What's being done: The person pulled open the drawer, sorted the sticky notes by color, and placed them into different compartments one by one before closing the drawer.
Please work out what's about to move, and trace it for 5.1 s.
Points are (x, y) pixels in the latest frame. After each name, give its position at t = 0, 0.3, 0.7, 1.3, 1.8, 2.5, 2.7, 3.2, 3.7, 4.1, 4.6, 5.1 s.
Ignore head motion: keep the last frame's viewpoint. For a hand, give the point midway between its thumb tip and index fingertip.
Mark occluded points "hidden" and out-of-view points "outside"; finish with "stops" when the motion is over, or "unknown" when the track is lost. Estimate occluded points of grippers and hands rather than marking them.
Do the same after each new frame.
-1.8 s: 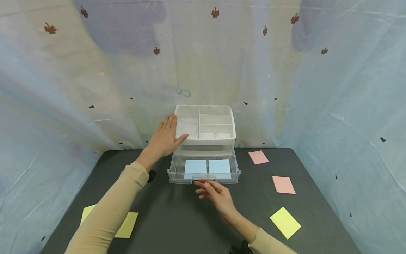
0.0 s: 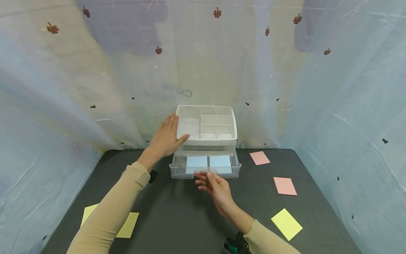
clear plastic drawer: (206, 164) (205, 163) (205, 162) (205, 158) (205, 155) (205, 152) (205, 151) stops
right hand: (199, 173) (199, 171) (199, 168) (198, 164) (199, 160) (199, 155) (199, 154) (199, 151) (200, 151) (200, 156) (202, 164) (203, 164)

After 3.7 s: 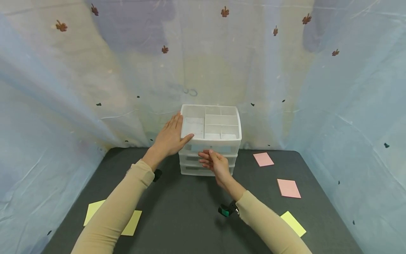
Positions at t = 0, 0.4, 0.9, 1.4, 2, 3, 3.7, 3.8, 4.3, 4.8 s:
clear plastic drawer: (208, 161) (208, 161) (208, 161) (208, 161) (208, 160) (207, 164) (208, 169) (207, 170) (207, 174) (207, 177)
right hand: (204, 151) (204, 156) (205, 163) (207, 163) (208, 162) (207, 167) (207, 175) (207, 177) (207, 184) (207, 188)

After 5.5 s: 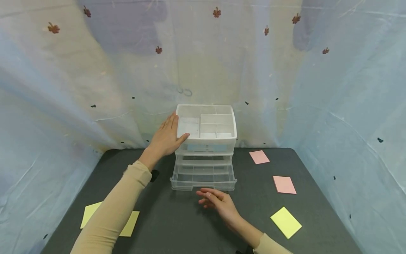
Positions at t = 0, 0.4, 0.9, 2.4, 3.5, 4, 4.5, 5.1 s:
right hand: (200, 192) (210, 188) (243, 178) (283, 214) (282, 219) (282, 219) (284, 218) (286, 213)

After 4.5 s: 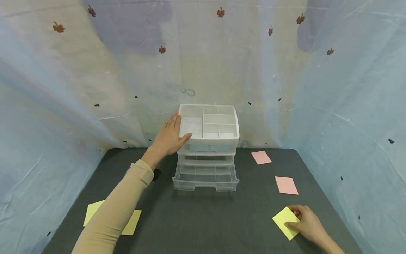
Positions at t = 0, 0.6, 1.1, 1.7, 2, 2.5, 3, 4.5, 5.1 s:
yellow sticky note pad: (287, 223) (286, 225) (283, 222) (275, 204) (269, 195) (253, 186) (239, 179) (203, 163) (194, 169)
right hand: (285, 218) (288, 214) (284, 209) (278, 192) (271, 183) (256, 174) (241, 168) (204, 153) (192, 158)

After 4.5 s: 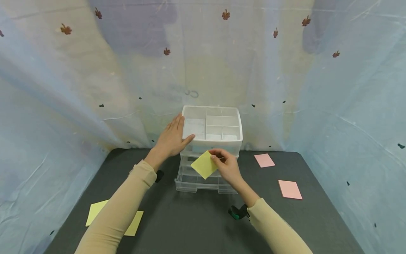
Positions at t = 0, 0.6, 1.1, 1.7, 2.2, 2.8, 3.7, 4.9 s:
yellow sticky note pad: (206, 164) (196, 171) (193, 173) (192, 174) (192, 177) stops
right hand: (207, 155) (194, 160) (190, 162) (189, 165) (187, 170) (187, 172) (194, 160) (231, 124)

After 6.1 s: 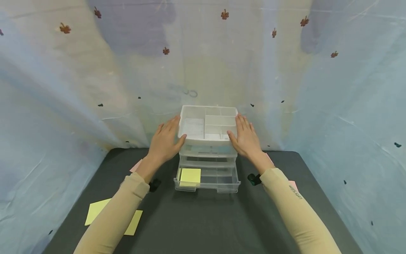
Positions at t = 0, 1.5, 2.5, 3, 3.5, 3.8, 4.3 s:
yellow sticky note pad: (131, 223) (131, 223) (129, 222) (127, 222) (127, 221) (130, 221) (145, 212)
left hand: (180, 126) (136, 193) (129, 221) (128, 219) (126, 213) (130, 213) (143, 203)

